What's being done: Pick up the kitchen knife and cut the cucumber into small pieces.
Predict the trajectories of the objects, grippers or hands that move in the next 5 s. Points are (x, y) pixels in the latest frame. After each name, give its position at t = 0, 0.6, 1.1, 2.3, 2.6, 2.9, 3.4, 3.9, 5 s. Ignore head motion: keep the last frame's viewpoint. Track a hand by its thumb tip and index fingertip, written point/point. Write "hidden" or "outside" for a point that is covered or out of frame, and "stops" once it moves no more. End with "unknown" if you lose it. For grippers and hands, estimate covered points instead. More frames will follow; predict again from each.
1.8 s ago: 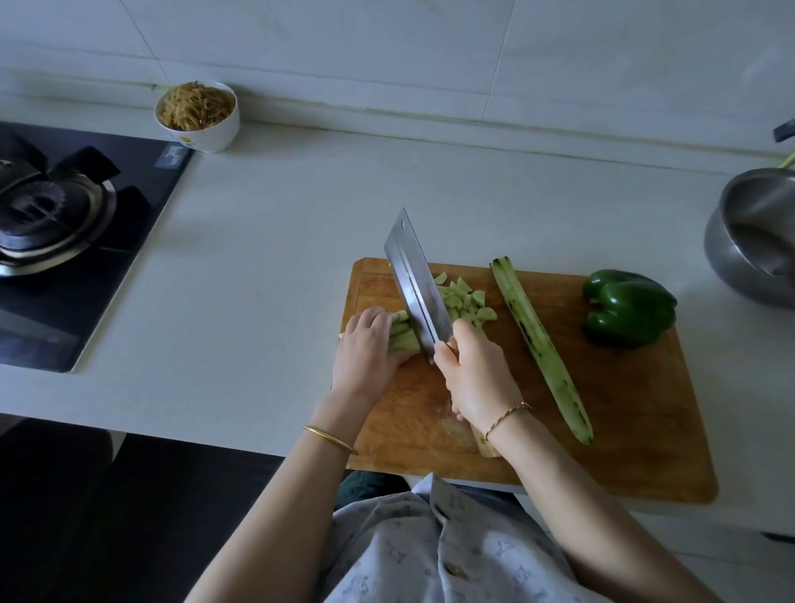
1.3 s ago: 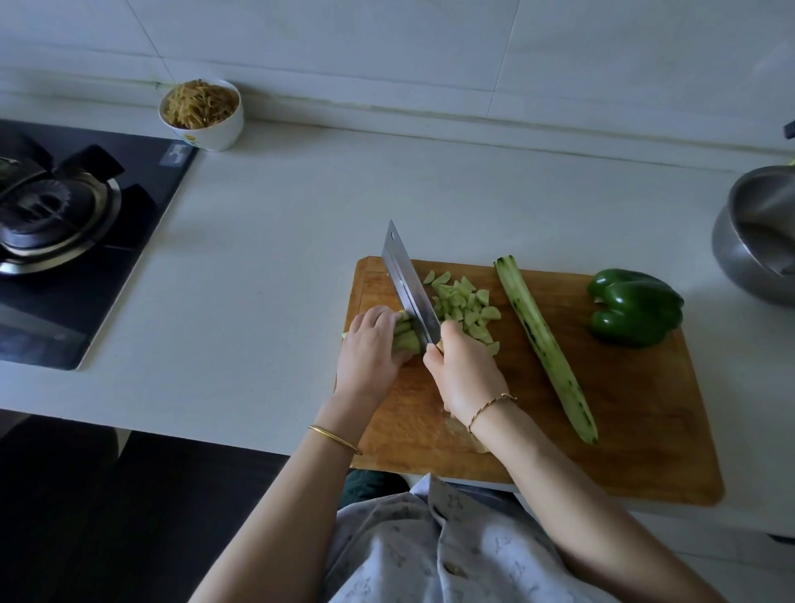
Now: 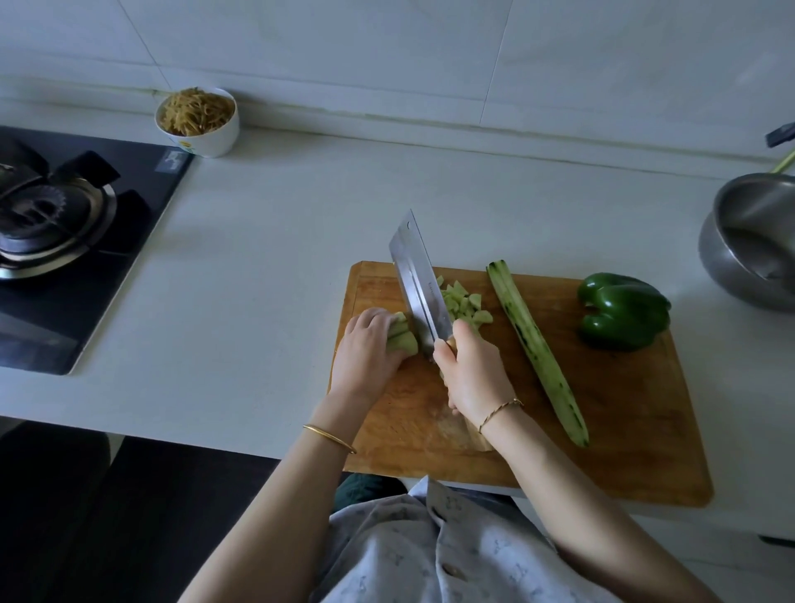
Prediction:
steel cleaver with wooden handle: (425, 293) (410, 297) (421, 293) (413, 300) (408, 302) (418, 296) (403, 305) (412, 301) (418, 293)
left hand: (404, 344)/(395, 314) (404, 343)/(392, 315) (400, 345)/(391, 314) (395, 346)/(388, 319) (398, 344)/(389, 318) (395, 345)/(385, 316) (395, 348)/(384, 321) (392, 347)/(379, 318) (395, 348)/(382, 312)
right hand: (438, 337)/(451, 351) (425, 337)/(434, 350) (437, 336)/(450, 352) (431, 340)/(438, 353) (424, 343)/(432, 356) (436, 341)/(448, 359) (420, 344)/(427, 357) (430, 345)/(441, 363) (437, 337)/(450, 354)

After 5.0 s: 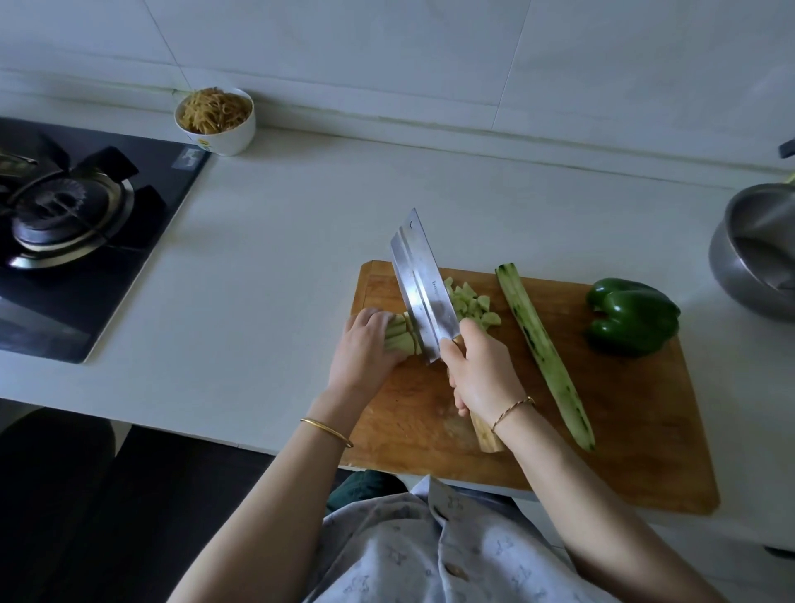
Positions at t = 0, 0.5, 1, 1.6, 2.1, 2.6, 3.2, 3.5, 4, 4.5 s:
steel cleaver with wooden handle: (429, 292) (414, 300) (419, 294) (414, 300) (420, 295) (410, 298) (419, 295) (411, 297) (419, 294) (412, 297)
right hand: (446, 337)/(459, 353) (431, 337)/(435, 349) (435, 337)/(447, 354) (429, 342)/(436, 353) (436, 337)/(446, 353) (425, 339)/(432, 352) (436, 339)/(445, 355) (428, 339)/(436, 349) (433, 336)/(443, 351) (429, 336)/(436, 351)

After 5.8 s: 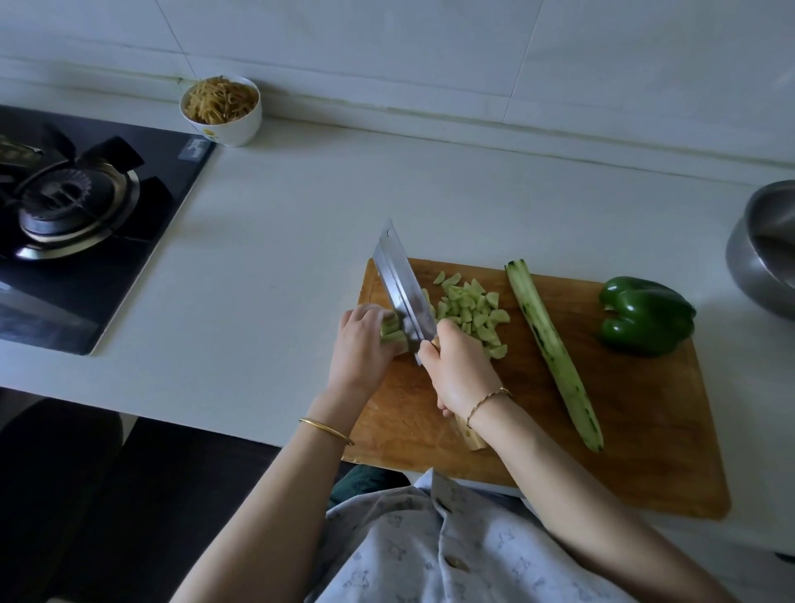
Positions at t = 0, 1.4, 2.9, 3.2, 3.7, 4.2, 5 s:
right hand: (425, 333)/(432, 348) (433, 332)/(442, 350) (438, 332)/(450, 350) (441, 331)/(449, 348) (435, 330)/(445, 347) (432, 333)/(439, 349) (429, 331)/(438, 348)

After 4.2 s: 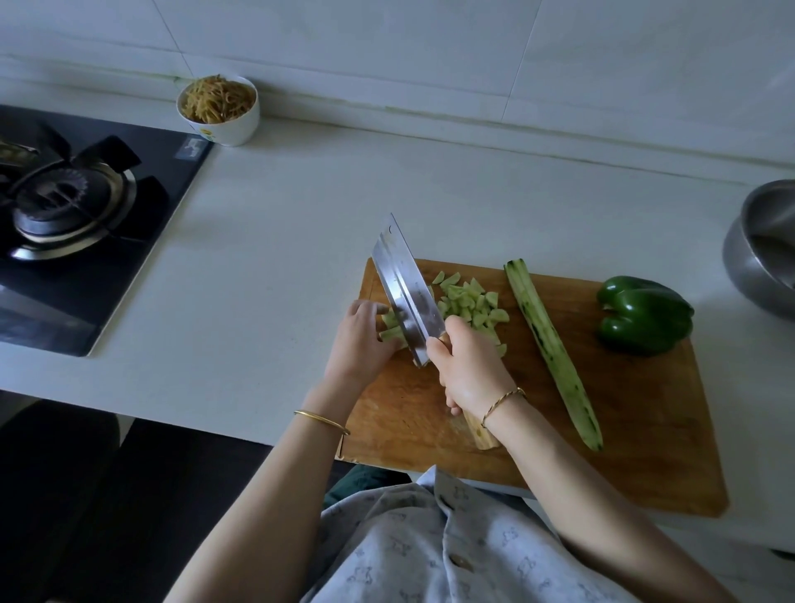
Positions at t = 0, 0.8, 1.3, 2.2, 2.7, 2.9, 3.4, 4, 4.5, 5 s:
steel cleaver with wooden handle: (412, 295) (414, 286) (406, 293) (396, 296) (412, 287) (403, 291) (395, 297) (399, 288) stops
bunch of peeled cucumber strips: (390, 328) (391, 332) (391, 335) (378, 343) (387, 337) stops
left hand: (398, 336)/(385, 308) (396, 334)/(385, 307) (394, 332)/(387, 313) (378, 336)/(371, 320) (386, 338)/(382, 325) (384, 334)/(377, 326) (386, 333)/(379, 327) (376, 332)/(377, 327) stops
right hand: (432, 333)/(440, 349) (430, 331)/(438, 348) (421, 334)/(427, 347) (414, 335)/(425, 354) (426, 330)/(435, 347) (421, 334)/(430, 352) (410, 336)/(418, 349) stops

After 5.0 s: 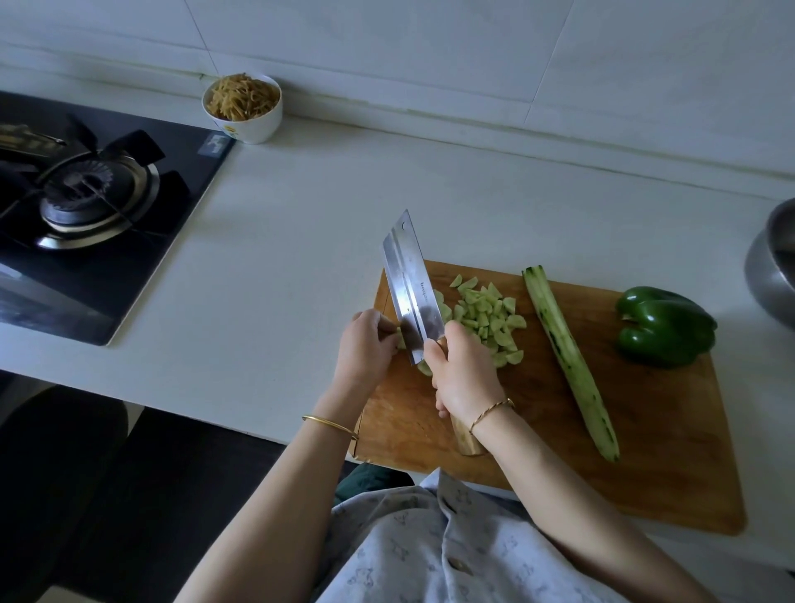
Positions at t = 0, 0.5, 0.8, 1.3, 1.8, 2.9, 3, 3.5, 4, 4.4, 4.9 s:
steel cleaver with wooden handle: (416, 292) (414, 293) (450, 276) (454, 297) (462, 301) (500, 316) (507, 313) (546, 294) (631, 303) (680, 318) (648, 338)
long peeled cucumber: (571, 362) (571, 362) (571, 362) (571, 362) (571, 362) (571, 362) (571, 362) (571, 362) (571, 362) (580, 364) (566, 381)
pile of chopped cucumber pieces: (479, 320) (479, 320) (479, 320) (508, 325) (510, 339) (482, 354) (482, 355) (473, 333) (462, 324) (466, 331) (466, 331)
left hand: (392, 334)/(393, 332) (393, 334)/(393, 333) (399, 325)/(400, 324) (488, 281)/(489, 270) (520, 303)/(504, 297) (481, 313)/(471, 314) (475, 316)/(465, 317) (437, 304)/(444, 298) (517, 322)/(524, 304) (605, 364)/(560, 327) (553, 402)/(533, 346)
right hand: (429, 335)/(437, 352) (427, 332)/(433, 349) (463, 323)/(476, 330) (490, 387)/(510, 357) (499, 406)/(526, 375) (527, 411)/(552, 380) (535, 407)/(560, 380) (562, 383)/(590, 358) (634, 379)/(635, 376) (693, 391)/(701, 384) (681, 401)/(682, 391)

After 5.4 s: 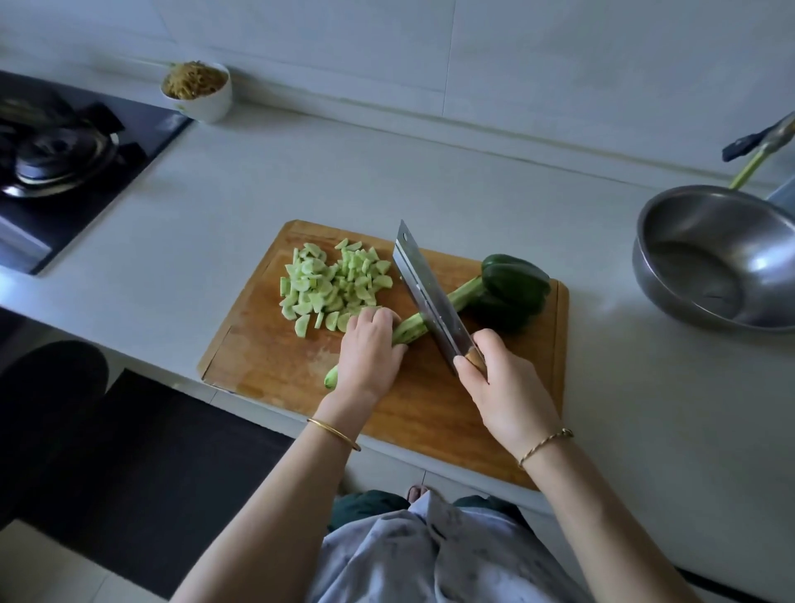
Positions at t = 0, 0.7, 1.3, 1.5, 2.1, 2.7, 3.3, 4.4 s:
steel cleaver with wooden handle: (436, 300) (428, 305) (436, 293) (443, 299) (442, 341) (432, 348) (437, 349) (428, 355)
long peeled cucumber: (406, 331) (406, 331) (399, 375) (412, 372) (416, 376) (411, 378) (423, 382) (421, 380)
left hand: (401, 342)/(392, 318) (400, 342)/(394, 321) (398, 330)/(376, 324) (404, 328)/(376, 329) (407, 350)/(388, 351) stops
right hand: (456, 354)/(468, 352) (447, 352)/(458, 360) (450, 341)/(461, 355) (458, 348)/(475, 364) (466, 382)/(482, 402) (463, 383)/(481, 406) (464, 384)/(470, 392) (452, 404)/(467, 413)

